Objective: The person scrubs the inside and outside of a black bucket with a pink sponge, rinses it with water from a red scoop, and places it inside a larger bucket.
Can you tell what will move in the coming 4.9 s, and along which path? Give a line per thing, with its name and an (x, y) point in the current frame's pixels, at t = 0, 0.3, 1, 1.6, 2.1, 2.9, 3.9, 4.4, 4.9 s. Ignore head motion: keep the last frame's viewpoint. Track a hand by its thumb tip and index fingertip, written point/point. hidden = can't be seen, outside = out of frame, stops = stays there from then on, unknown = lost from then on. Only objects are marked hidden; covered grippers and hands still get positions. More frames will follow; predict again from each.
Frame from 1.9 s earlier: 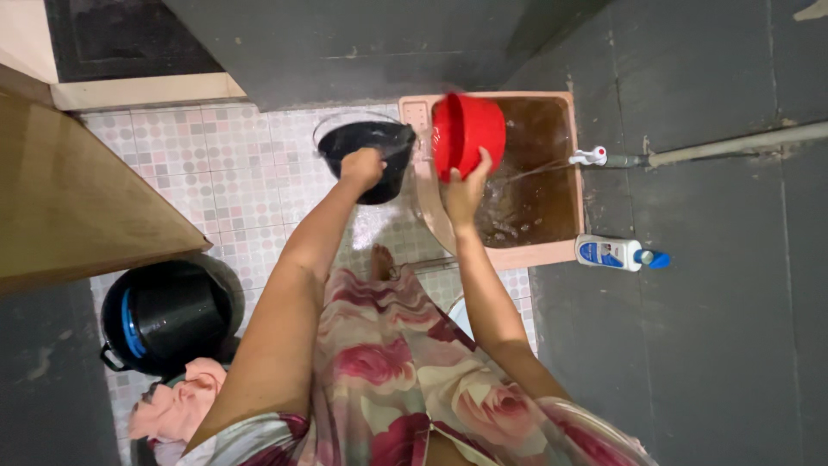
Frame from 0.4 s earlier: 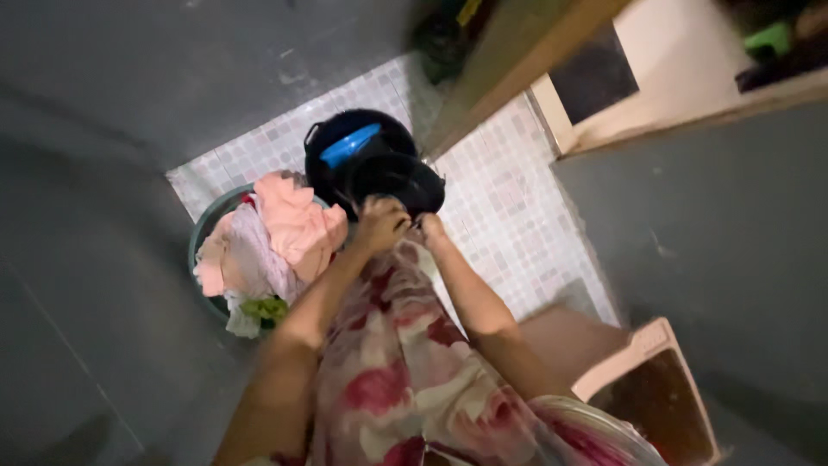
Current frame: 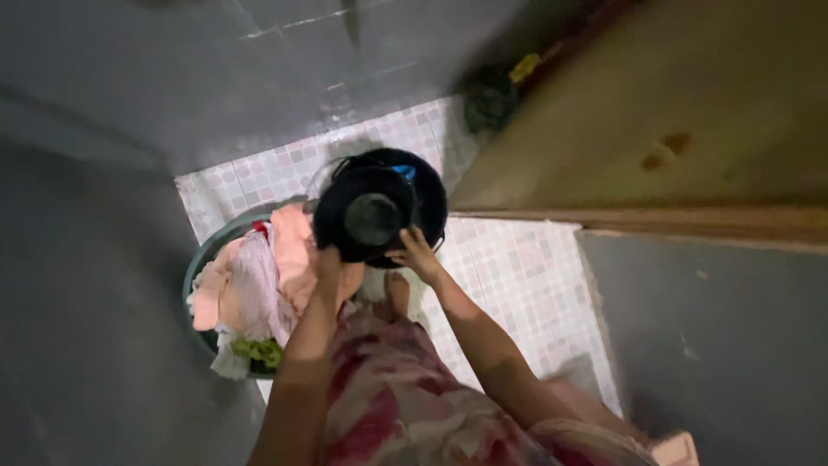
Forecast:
small black bucket: (365, 215) (323, 187) (332, 168) (372, 201) (390, 220) stops
blue plastic basin: (402, 173) (395, 201) (393, 201) (379, 205) stops
left hand: (334, 237)/(314, 220) (309, 229)/(290, 220) (322, 218)/(311, 213) (355, 215)/(340, 210) (428, 226)/(433, 217) (550, 412)/(537, 427) outside outside outside
right hand: (405, 230)/(406, 221) (396, 221)/(409, 198) (397, 250)/(397, 225) (395, 229)/(405, 220) (431, 244)/(426, 230) (549, 446)/(544, 425) outside outside outside

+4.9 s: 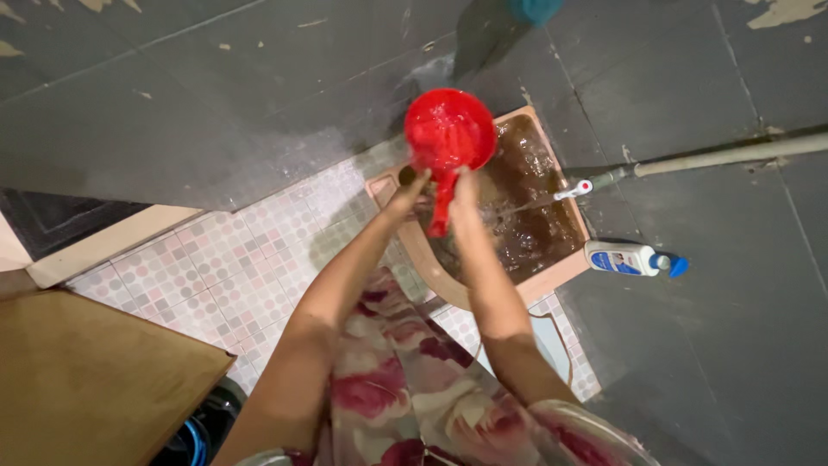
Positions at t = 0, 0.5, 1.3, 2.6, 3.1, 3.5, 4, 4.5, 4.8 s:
red water scoop: (450, 132) (370, 175) (272, 183) (373, 189) (376, 237) (394, 233) (462, 392) outside outside
left hand: (426, 169)/(426, 191) (358, 205)/(366, 202) (291, 222)/(296, 214) (314, 233)/(319, 232) (334, 233)/(341, 232) (352, 246)/(358, 249) (396, 316)/(397, 317) (418, 373)/(417, 370) (423, 394)/(420, 392)
right hand: (458, 166)/(455, 167) (392, 183)/(391, 183) (325, 216)/(310, 233) (367, 248)/(381, 234) (367, 248)/(368, 253) (386, 264)/(377, 274) (452, 383)/(449, 384) outside outside

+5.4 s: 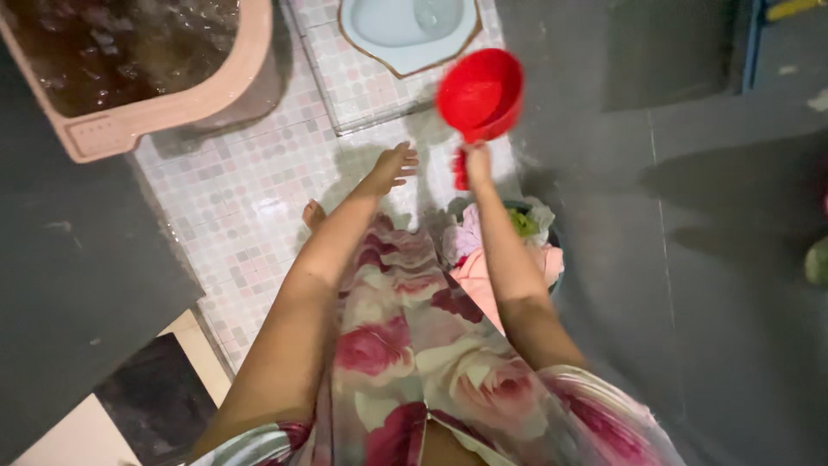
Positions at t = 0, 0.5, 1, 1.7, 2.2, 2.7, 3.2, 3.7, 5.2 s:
red water scoop: (480, 93) (213, 13) (218, 43) (335, 150) (351, 234) (363, 274) (394, 279) (428, 230) outside
left hand: (409, 141)/(419, 152) (261, 69)/(240, 66) (239, 84)/(238, 93) (285, 193)/(285, 185) (300, 259)/(300, 257) (338, 292)/(329, 295) (340, 306)/(351, 292) (362, 254)/(369, 243) outside
right hand: (459, 148)/(461, 147) (331, 101)/(327, 89) (338, 126)/(331, 122) (394, 163)/(377, 155) (394, 261)/(389, 265) (389, 317)/(382, 313) (406, 282)/(395, 270) (426, 231)/(420, 219) outside

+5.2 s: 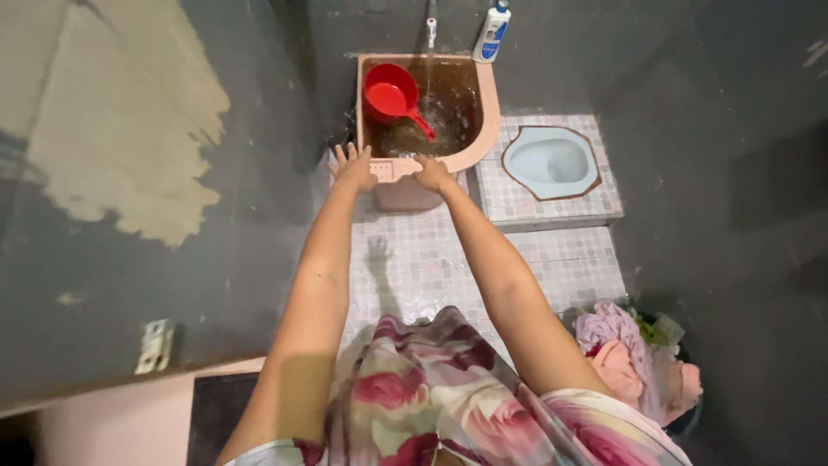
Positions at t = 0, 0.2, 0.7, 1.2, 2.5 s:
left hand: (375, 181)/(367, 145) (372, 178)/(365, 143) (367, 166)/(361, 129) (371, 146)/(370, 156) outside/(278, 457)
right hand: (407, 173)/(411, 150) (404, 170)/(412, 150) (397, 162)/(407, 145) (386, 172)/(394, 146) outside/(287, 463)

